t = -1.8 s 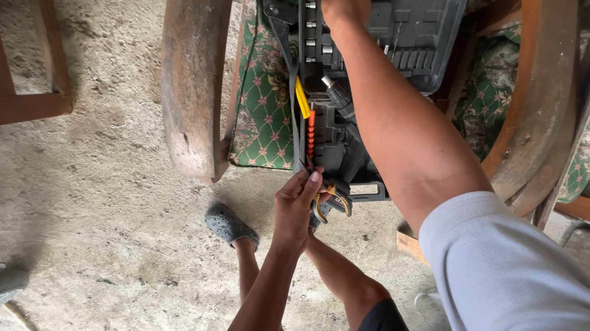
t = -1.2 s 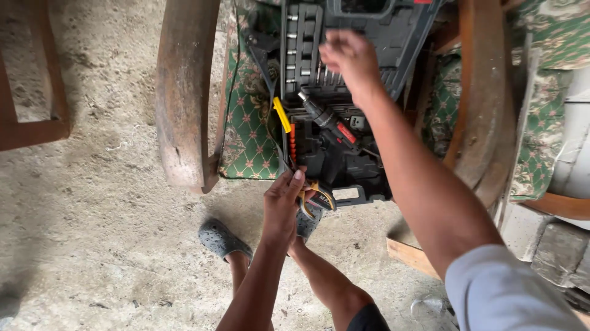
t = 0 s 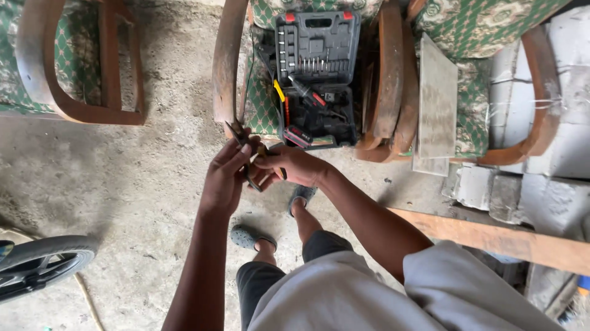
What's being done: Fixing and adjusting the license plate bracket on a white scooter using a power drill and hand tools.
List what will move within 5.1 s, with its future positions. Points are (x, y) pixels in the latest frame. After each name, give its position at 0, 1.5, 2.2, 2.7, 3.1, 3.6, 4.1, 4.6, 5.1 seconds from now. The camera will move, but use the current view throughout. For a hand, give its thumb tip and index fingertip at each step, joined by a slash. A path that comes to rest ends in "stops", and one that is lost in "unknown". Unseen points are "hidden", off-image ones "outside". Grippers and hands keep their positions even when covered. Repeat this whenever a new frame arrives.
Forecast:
needle-nose pliers with black and yellow handles: (252, 152) outside outside outside outside outside outside outside outside
left hand: (244, 148)/(250, 133) outside outside outside outside outside outside outside outside
right hand: (259, 159)/(250, 171) outside outside outside outside outside outside outside outside

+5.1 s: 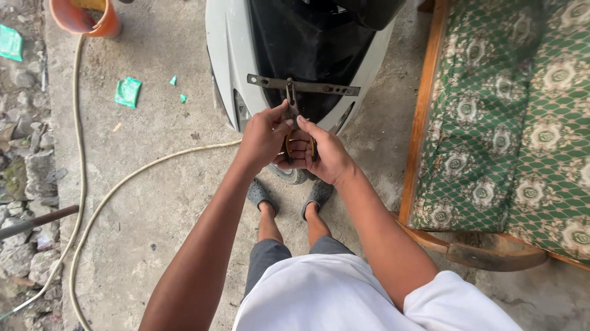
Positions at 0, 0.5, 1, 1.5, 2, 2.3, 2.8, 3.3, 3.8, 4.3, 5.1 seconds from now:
needle-nose pliers with black and yellow handles: (296, 118) (297, 127) (304, 130) (303, 128) (287, 150) (293, 129) (299, 114) (289, 103) (292, 100) (291, 96) (292, 93)
left hand: (290, 122)/(286, 98) (292, 120)/(298, 106) (291, 119)/(306, 128) (313, 125)/(317, 143) (297, 139)/(305, 146) (301, 129)/(306, 128) (301, 118)/(305, 112) (291, 110)/(285, 104) (289, 108)/(281, 111) (291, 104)/(276, 99) (291, 96)/(282, 98)
right hand: (304, 117)/(284, 134) (304, 119)/(288, 135) (304, 129)/(297, 144) (306, 141)/(304, 147) (290, 159)/(279, 158) (301, 143)/(300, 157) (292, 107)/(312, 124) (282, 95)/(304, 92) (303, 125)/(296, 79) (299, 121)/(300, 74) (298, 126)/(309, 75)

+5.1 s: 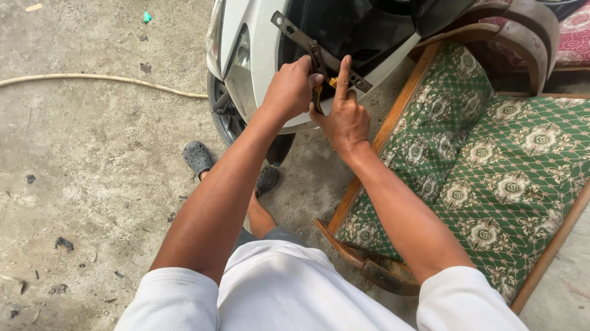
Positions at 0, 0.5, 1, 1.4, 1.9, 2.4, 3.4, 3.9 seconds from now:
needle-nose pliers with black and yellow handles: (322, 74) (323, 76) (327, 74) (325, 71) (339, 86) (339, 82) (335, 144) (335, 139)
left hand: (320, 76)/(308, 76) (323, 75)/(317, 78) (322, 70)/(318, 80) (335, 59)/(318, 85) (327, 62)/(324, 88) (323, 61)/(335, 89) (285, 86)/(284, 74) (281, 81)/(278, 79)
right hand: (313, 108)/(350, 60) (320, 113)/(346, 53) (335, 111)/(340, 48) (326, 112)/(348, 73) (333, 112)/(350, 87) (351, 109)/(357, 75) (337, 145)/(328, 157) (337, 139)/(327, 149)

